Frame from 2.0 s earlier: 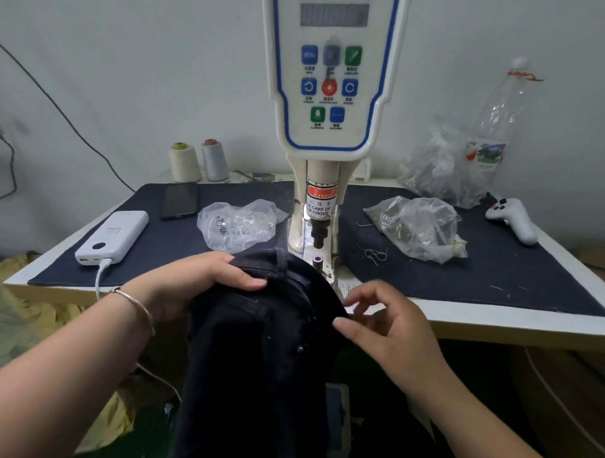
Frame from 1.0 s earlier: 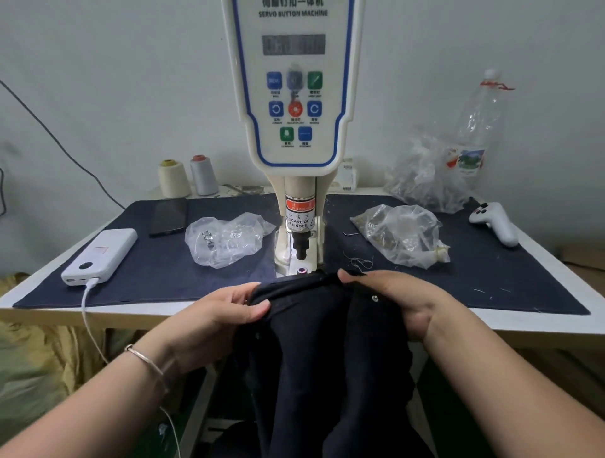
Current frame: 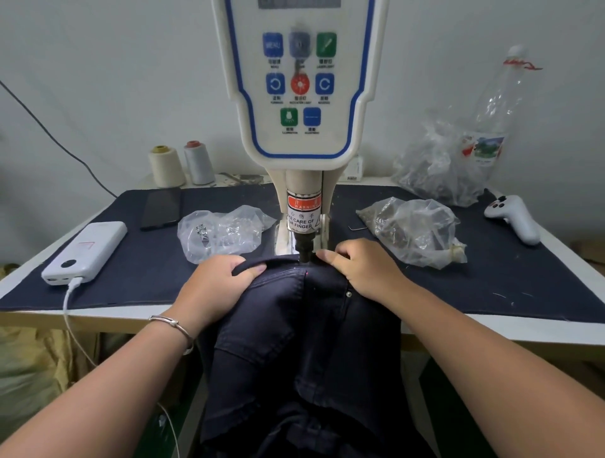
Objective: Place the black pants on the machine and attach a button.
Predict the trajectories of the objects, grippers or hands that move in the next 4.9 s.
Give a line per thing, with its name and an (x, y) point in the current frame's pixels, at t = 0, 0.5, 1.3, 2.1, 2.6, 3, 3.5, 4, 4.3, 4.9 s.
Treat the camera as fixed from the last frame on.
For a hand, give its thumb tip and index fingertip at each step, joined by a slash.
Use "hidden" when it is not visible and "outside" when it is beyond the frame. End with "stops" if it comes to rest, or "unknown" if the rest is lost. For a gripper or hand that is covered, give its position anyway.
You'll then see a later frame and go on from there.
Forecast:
black denim shorts: (302, 354) (305, 356) (306, 360) (310, 357) (309, 360) (315, 365) (304, 373) (280, 413) (262, 444) outside
left hand: (261, 261)/(236, 286) (264, 265)/(258, 272) (269, 271)/(276, 252) (271, 272)/(277, 250) (271, 272)/(277, 251) (267, 262)/(251, 279) (263, 274)/(274, 286) (207, 308)/(239, 303) (157, 352)/(201, 326) unknown
right hand: (316, 248)/(346, 269) (325, 252)/(348, 272) (342, 253)/(353, 272) (341, 254)/(352, 270) (342, 253)/(351, 271) (343, 237)/(357, 267) (325, 259)/(319, 277) (348, 336)/(310, 326) (388, 352)/(336, 296) (477, 435)/outside

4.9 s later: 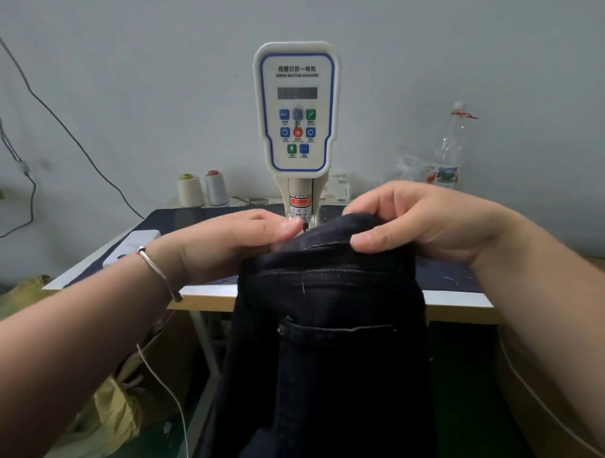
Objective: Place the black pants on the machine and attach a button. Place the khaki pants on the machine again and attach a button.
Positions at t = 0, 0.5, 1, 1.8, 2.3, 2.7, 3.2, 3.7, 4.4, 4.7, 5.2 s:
black denim shorts: (326, 345) (416, 349) (342, 283) (430, 341) outside outside outside outside outside hidden hidden
left hand: (305, 231)/(301, 271) (305, 337)/(279, 326) (240, 244)/(254, 232) (302, 267)/(312, 237) outside outside outside outside (481, 457)/(477, 447) (207, 344)/(201, 351) outside
right hand: (355, 247)/(338, 250) (475, 246)/(456, 250) (448, 268)/(476, 252) outside/(601, 296) unknown

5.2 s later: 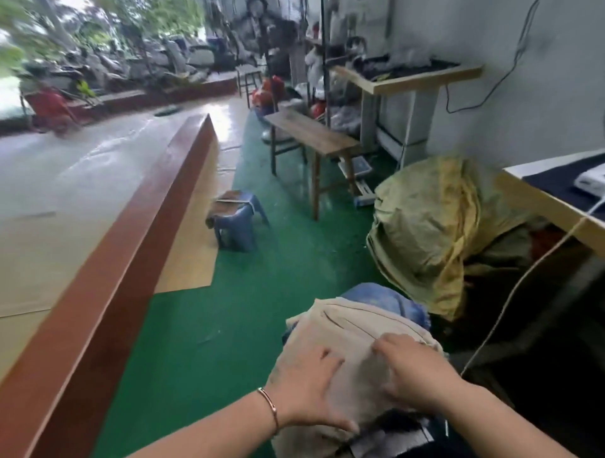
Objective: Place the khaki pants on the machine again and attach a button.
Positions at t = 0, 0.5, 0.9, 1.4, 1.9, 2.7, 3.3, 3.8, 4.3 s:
khaki shorts: (350, 364) (341, 364) (345, 365) (554, 347) hidden hidden hidden outside outside
left hand: (354, 425)/(340, 360) (310, 367)/(285, 361) (297, 373)/(287, 364) (501, 192)/(487, 170) unknown
right hand: (380, 377)/(372, 349) (378, 342)/(375, 350) (403, 332)/(398, 333) (474, 224)/(462, 225) unknown

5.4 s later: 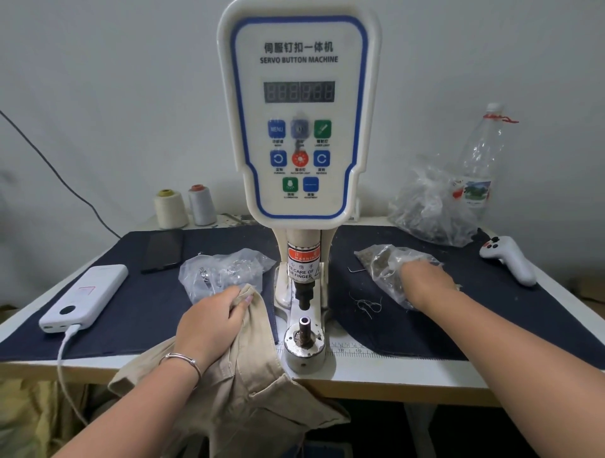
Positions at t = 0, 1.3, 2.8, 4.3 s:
small metal button cap: hidden (366, 304) (311, 311) (304, 310)
right hand: (396, 276)/(417, 275) (370, 305)/(367, 304) (310, 314)/(311, 308) (325, 317)/(314, 306)

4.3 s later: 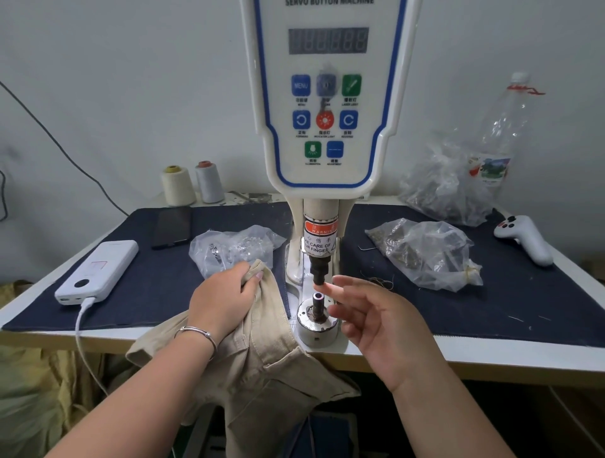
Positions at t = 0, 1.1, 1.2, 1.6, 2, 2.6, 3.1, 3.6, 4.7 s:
khaki shorts: (255, 368) (219, 360) (218, 359) (214, 359) (214, 357) (212, 358) (213, 365) (219, 363) (224, 364)
small metal button tack: hidden hidden hidden hidden hidden hidden hidden (349, 309) (316, 289)
left hand: (255, 268)/(242, 284) (207, 281)/(188, 298) (208, 282)/(187, 300) (208, 279)/(188, 298) (207, 281)/(186, 299) (208, 279)/(187, 298) (206, 279)/(190, 298) (210, 276)/(188, 301) (211, 274)/(188, 301)
right hand: (340, 292)/(329, 281) (222, 249)/(224, 238) (222, 248)/(224, 238) (222, 243)/(222, 237) (221, 249)/(224, 237) (220, 248)/(224, 235) (212, 228)/(214, 229) (346, 311)/(341, 316) (314, 289)/(315, 289)

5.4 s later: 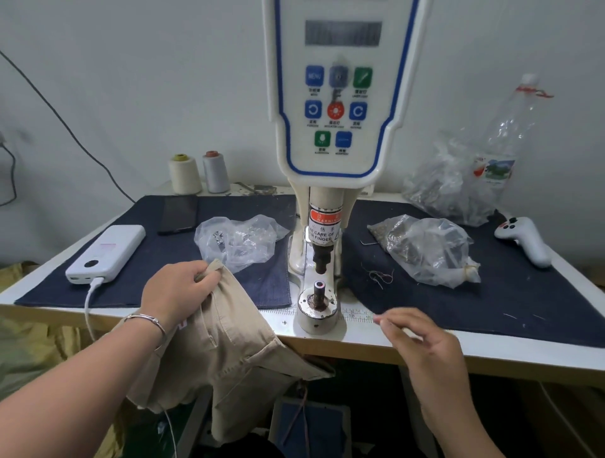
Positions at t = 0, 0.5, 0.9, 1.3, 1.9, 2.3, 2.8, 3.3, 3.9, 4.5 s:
khaki shorts: (222, 349) (215, 417) outside outside outside outside (335, 371) (333, 351) (330, 357) (328, 357)
left hand: (216, 263)/(194, 288) (294, 281)/(262, 308) (330, 269)/(321, 307) (345, 303)/(291, 345) outside/(428, 422) outside/(358, 397) (283, 279)/(262, 303) (303, 270)/(272, 289) (292, 275)/(272, 294) (290, 276)/(274, 298)
right hand: (380, 321)/(373, 322) (287, 406)/(298, 356) (379, 380)/(407, 387) outside (421, 363)/(430, 395) (410, 324)/(377, 340) (358, 285)/(346, 297) (361, 268)/(390, 294) (359, 278)/(379, 293) (362, 293)/(384, 307)

